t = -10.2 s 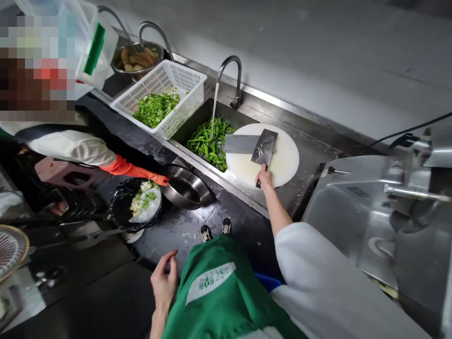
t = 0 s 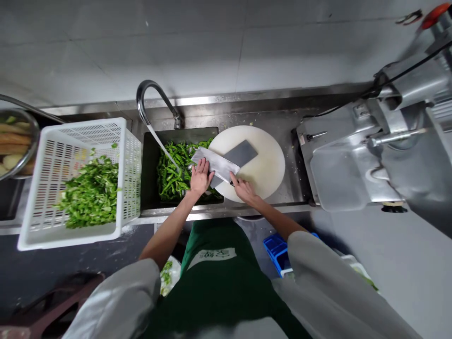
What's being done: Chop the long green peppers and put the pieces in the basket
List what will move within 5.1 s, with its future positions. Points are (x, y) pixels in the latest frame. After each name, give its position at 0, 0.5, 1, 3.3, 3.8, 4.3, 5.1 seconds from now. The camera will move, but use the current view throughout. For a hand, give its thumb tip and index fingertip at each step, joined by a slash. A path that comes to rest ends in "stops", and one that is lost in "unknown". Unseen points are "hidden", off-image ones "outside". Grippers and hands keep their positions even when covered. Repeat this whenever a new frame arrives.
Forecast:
steel cleaver with black handle: (215, 165) (222, 165) (216, 164) hidden (269, 168) (192, 164) (158, 153)
grey rectangular whetstone: (234, 159) (234, 159) (234, 159) outside outside outside outside

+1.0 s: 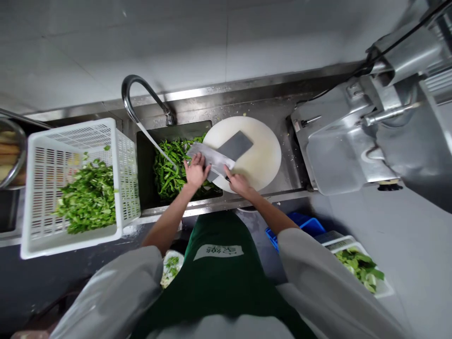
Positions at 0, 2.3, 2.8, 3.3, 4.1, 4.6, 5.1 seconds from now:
steel cleaver with black handle: (212, 160) hidden (265, 160) (188, 162) (153, 154) (155, 147) (170, 152)
grey rectangular whetstone: (230, 153) outside outside outside outside outside hidden

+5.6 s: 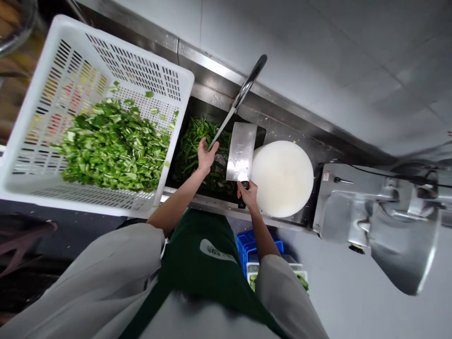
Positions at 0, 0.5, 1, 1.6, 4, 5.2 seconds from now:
steel cleaver with black handle: (242, 155) (246, 168) (289, 188) (285, 188) (288, 190) (307, 193)
handful of long green peppers: hidden hidden hidden hidden (214, 148) (301, 181)
left hand: (221, 144)/(208, 136) (230, 131)/(217, 121) (233, 110)/(239, 114) (207, 149)/(195, 141) (219, 160)/(217, 152) (292, 176)/(293, 172)
right hand: (238, 181)/(242, 188) (247, 195)/(251, 202) (280, 202)/(279, 208) (276, 202)/(276, 209) (278, 203)/(277, 209) (302, 214)/(301, 215)

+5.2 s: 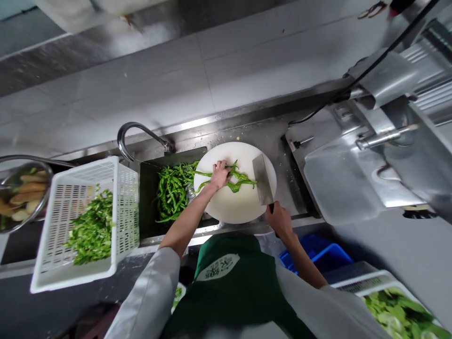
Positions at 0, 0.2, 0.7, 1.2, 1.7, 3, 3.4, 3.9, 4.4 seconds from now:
steel cleaver with black handle: (263, 182) (264, 181) (262, 181) (262, 181) (266, 179) (249, 163) (244, 157) (244, 157) (262, 161)
handful of long green peppers: (233, 178) (230, 179) (230, 179) (230, 179) (232, 177) (236, 167) (232, 167) stops
long curved green pepper: hidden (216, 160) (222, 213) (229, 205) (243, 199) stops
left hand: (230, 176)/(231, 172) (221, 164)/(219, 161) (205, 200)/(202, 208) (230, 213)/(232, 213) (224, 170)/(222, 170) (238, 167)/(239, 163) (227, 170)/(228, 170) (237, 178)/(234, 181) (236, 179)/(234, 179)
right hand: (269, 207)/(272, 208) (269, 207)/(272, 208) (268, 207)/(268, 205) (268, 207)/(267, 206) (272, 200)/(273, 202) (260, 179)/(260, 178) (255, 171)/(255, 171) (255, 171)/(256, 171) (274, 181)/(275, 181)

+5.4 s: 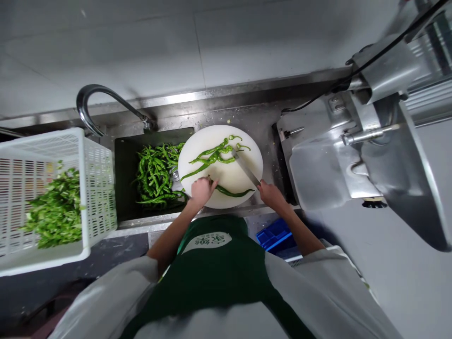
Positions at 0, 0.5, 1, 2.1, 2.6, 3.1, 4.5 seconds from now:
steel cleaver with black handle: (246, 169) (266, 176) (245, 187) (264, 185) (272, 186) (274, 192) (245, 181)
long curved green pepper: (230, 193) (220, 195) (220, 193) (213, 185) stops
cut pepper stems: (239, 143) (239, 143) (239, 143) (245, 143) (247, 149) (247, 152) (112, 293)
left hand: (219, 178)/(213, 180) (226, 173)/(227, 168) (227, 173)/(228, 174) (237, 151)/(244, 146) (239, 164)/(248, 155) (242, 160)/(245, 159) (121, 272)/(123, 272)
right hand: (259, 187)/(260, 187) (274, 200)/(276, 201) (255, 211)/(256, 211) (266, 208)/(265, 210) (270, 208)/(268, 210) (270, 213)/(268, 214) (258, 201)/(260, 201)

